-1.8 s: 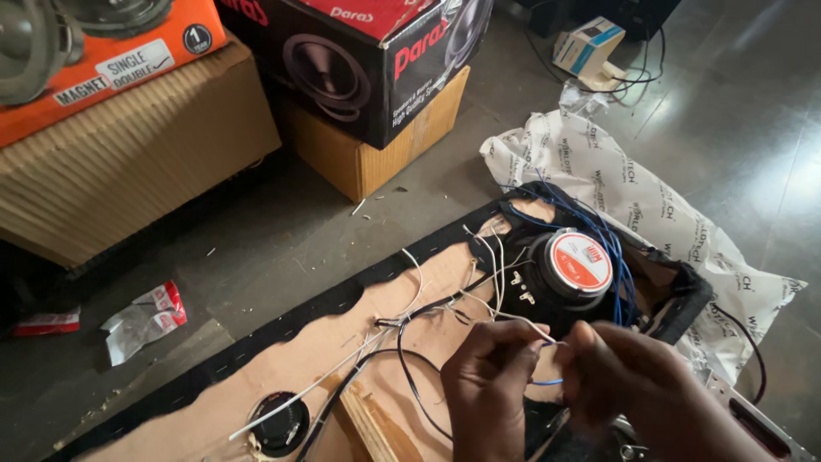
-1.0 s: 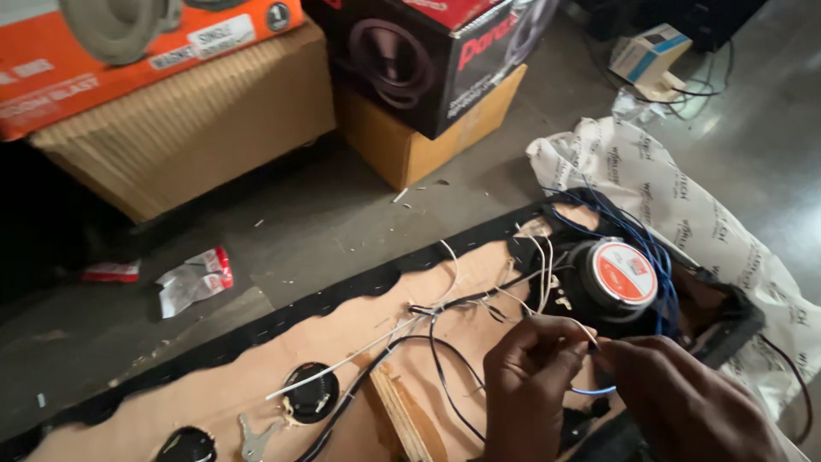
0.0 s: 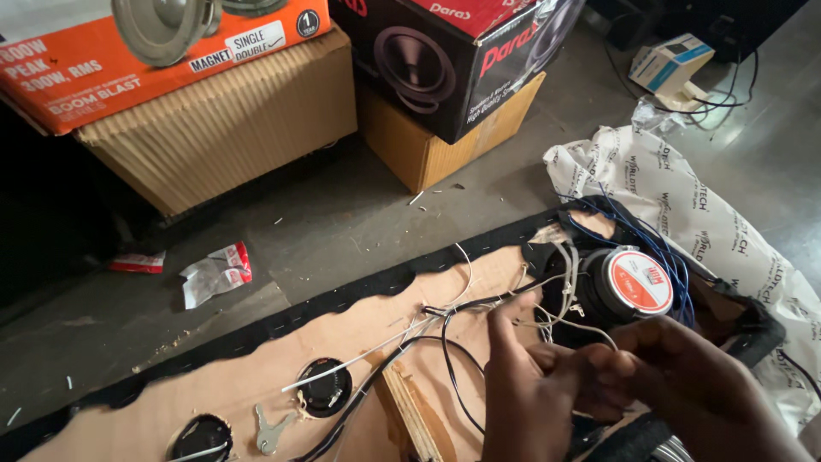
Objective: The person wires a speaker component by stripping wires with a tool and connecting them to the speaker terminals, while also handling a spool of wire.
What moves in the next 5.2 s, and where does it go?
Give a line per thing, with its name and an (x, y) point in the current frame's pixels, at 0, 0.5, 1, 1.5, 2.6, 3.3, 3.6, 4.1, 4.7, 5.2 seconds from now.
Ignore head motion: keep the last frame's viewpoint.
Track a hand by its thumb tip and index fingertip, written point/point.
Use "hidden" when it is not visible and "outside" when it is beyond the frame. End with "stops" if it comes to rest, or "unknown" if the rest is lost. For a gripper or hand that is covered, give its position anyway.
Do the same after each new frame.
short white wire: (584, 329) (537, 334) (550, 345) (526, 268) (514, 304) (520, 287) (546, 324) stops
thin blue wire: (673, 263) (673, 263) (673, 263) (673, 263) (563, 221) (587, 232) (658, 268) outside (686, 366) (540, 339)
left hand: (592, 350)/(543, 303) (525, 328)/(519, 347) (490, 334)/(476, 330) (507, 310)/(481, 300) (484, 337)/(470, 335) (503, 327)/(487, 325) (621, 350)/(614, 337) (615, 363)/(636, 332) (567, 313)/(558, 312) (496, 311)/(482, 297)
right hand: (623, 362)/(613, 349) (579, 426)/(572, 409) (745, 328)/(730, 315) (666, 345)/(654, 335) (662, 332)/(666, 326) (656, 326)/(672, 328) (646, 320)/(648, 315) (643, 376)/(627, 361) (681, 449)/(684, 437) (682, 368)/(689, 344)

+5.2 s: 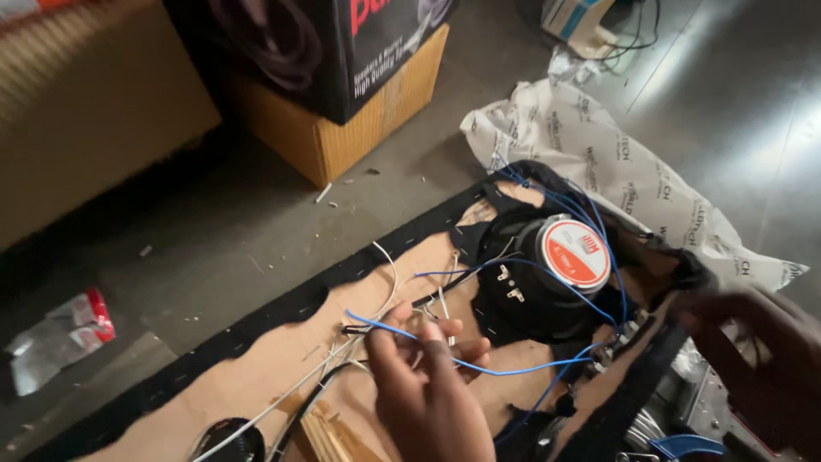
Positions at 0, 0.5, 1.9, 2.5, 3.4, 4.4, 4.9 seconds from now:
blue-handled wire stripper: (677, 448) (677, 448) outside outside outside outside outside
thin blue wire: (475, 367) (524, 299) (714, 427) (716, 416) (692, 413) (609, 431) (601, 452)
left hand: (425, 322)/(408, 304) (504, 327)/(459, 316) outside outside outside (560, 411)/(568, 399) (564, 453)/(518, 405)
right hand: (643, 339)/(647, 309) (600, 335)/(581, 320) (792, 460)/(790, 437) outside outside (682, 443)/(687, 405) (636, 427)/(618, 409)

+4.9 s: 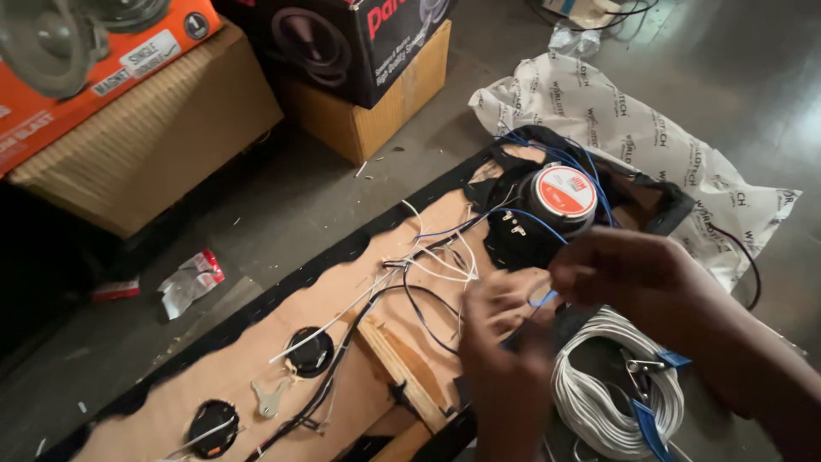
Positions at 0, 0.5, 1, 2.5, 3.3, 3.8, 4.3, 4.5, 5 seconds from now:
short white wire: (449, 261) (461, 245) (458, 248) (443, 272) stops
thin blue wire: (544, 298) (519, 259) (523, 249) stops
left hand: (519, 299)/(494, 281) (482, 256)/(478, 236) (520, 272)/(526, 256) (528, 271)/(531, 258) (526, 277)/(528, 263) (525, 276)/(526, 262) stops
right hand: (567, 280)/(561, 276) (559, 256)/(552, 255) (577, 287)/(547, 252) (559, 297)/(556, 267) (561, 312)/(555, 295) (546, 302)/(557, 277) (546, 310)/(555, 278) (562, 298)/(555, 291) (546, 305)/(548, 282)

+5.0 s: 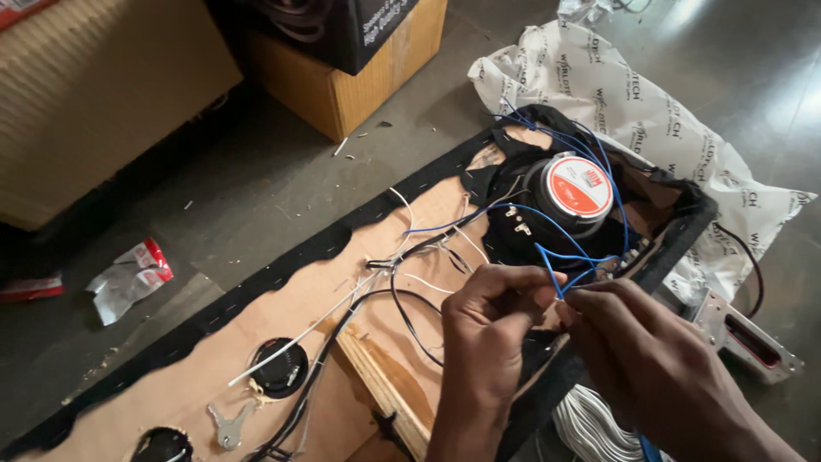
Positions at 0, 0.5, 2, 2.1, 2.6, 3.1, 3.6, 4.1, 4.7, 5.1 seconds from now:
short white wire: (430, 285) (432, 283) (428, 289) (423, 286) (429, 289) (430, 290) (428, 289) (429, 289) (460, 279) (451, 279)
thin blue wire: (544, 257) (551, 256) (540, 256) (538, 255) (540, 254) (541, 254) (543, 252) (547, 256) (564, 250) (567, 260)
left hand: (536, 296)/(543, 278) (539, 299)/(546, 278) (540, 298)/(545, 278) (540, 297)/(544, 276) (542, 298)/(548, 276) (542, 301)/(548, 278) (545, 297)/(550, 278) (550, 294)/(556, 281) (587, 323)/(593, 297) (571, 309)/(569, 310)
right hand: (568, 335)/(571, 307) (566, 331)/(586, 291) (587, 293)/(565, 311) (592, 297)/(566, 316) (583, 317)/(575, 305) (583, 333)/(595, 309) (587, 319)/(586, 307) (597, 296)/(585, 316) (625, 294)/(613, 331) outside/(817, 329)

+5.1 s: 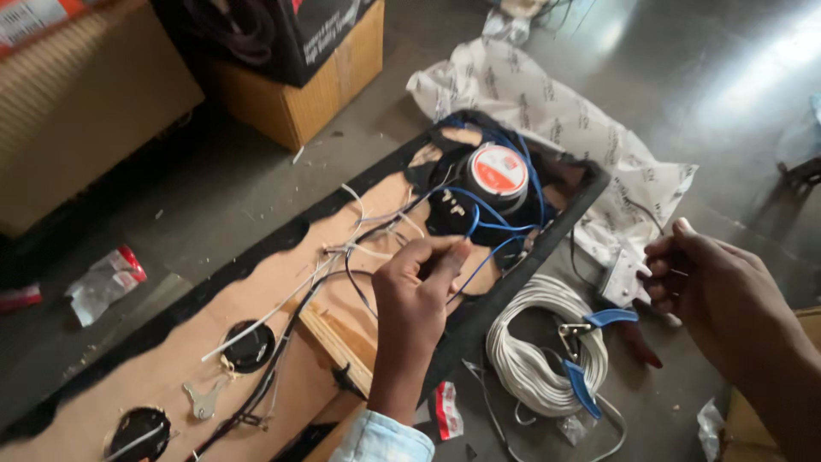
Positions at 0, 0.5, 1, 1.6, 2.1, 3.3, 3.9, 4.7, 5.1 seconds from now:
blue-handled wire stripper: (584, 353) (584, 353) (584, 353) (584, 353) (584, 353) (584, 353) (584, 353) (582, 305) (580, 317)
short white wire: (385, 246) (417, 244) (396, 250) (408, 252) stops
thin blue wire: (477, 225) (450, 233) stops
thin blue wire: (535, 180) (535, 180) (535, 180) (535, 180) (532, 171) (531, 174) (535, 180) (523, 161) (545, 179)
left hand: (464, 249)/(465, 253) (472, 273)/(417, 218) (359, 239)/(333, 238) (481, 228)/(481, 221) (528, 219)/(535, 202) (544, 220)/(542, 204) (548, 224)/(552, 213) (566, 188)/(560, 185) (567, 194)/(550, 185)
right hand: (683, 229)/(657, 254) (687, 249)/(657, 273) (592, 299)/(596, 310) (557, 313)/(588, 281) (549, 262)/(566, 224) (531, 232)/(537, 220) (522, 204)/(525, 213) (548, 244)/(548, 237) (559, 297)/(566, 281)

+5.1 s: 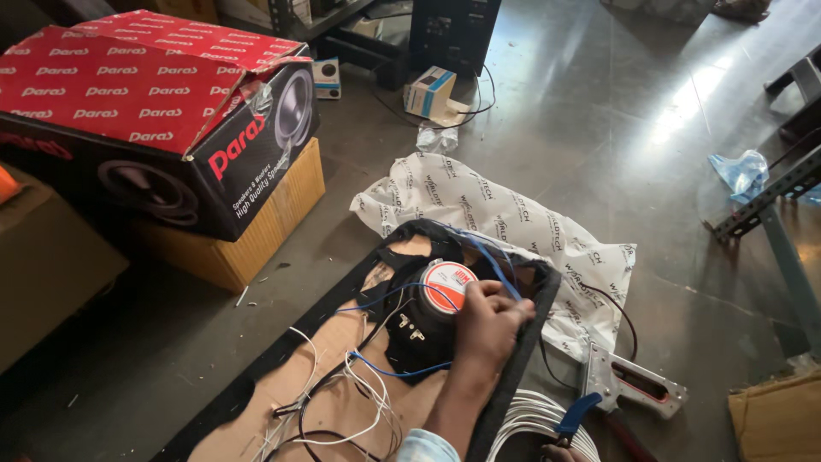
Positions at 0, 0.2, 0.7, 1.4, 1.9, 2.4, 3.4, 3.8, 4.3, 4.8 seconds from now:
blue-handled wire stripper: (573, 424) (575, 425) (544, 337) (572, 389) (544, 395) (541, 406) (563, 399) (554, 435) stops
thin blue wire: (503, 276) (509, 274) (474, 362) (492, 357) (498, 364) (496, 373) (492, 369) (482, 376) (496, 387) (431, 390)
left hand: (527, 300)/(508, 289) (529, 299)/(531, 306) (379, 379)/(379, 347) (497, 383)/(491, 382) (534, 405)/(532, 396) (532, 414)/(529, 407) (546, 411)/(520, 413) (544, 424)/(530, 414) (321, 415)/(327, 446) (413, 411)/(414, 402)
right hand: (546, 399)/(549, 378) (562, 437)/(566, 410) (552, 371)/(563, 338) (554, 428)/(558, 404) (561, 449)/(548, 400) (562, 454)/(556, 420) (562, 434)/(564, 388) (560, 434)/(546, 397) (550, 414)/(548, 400) (477, 430)/(444, 405)

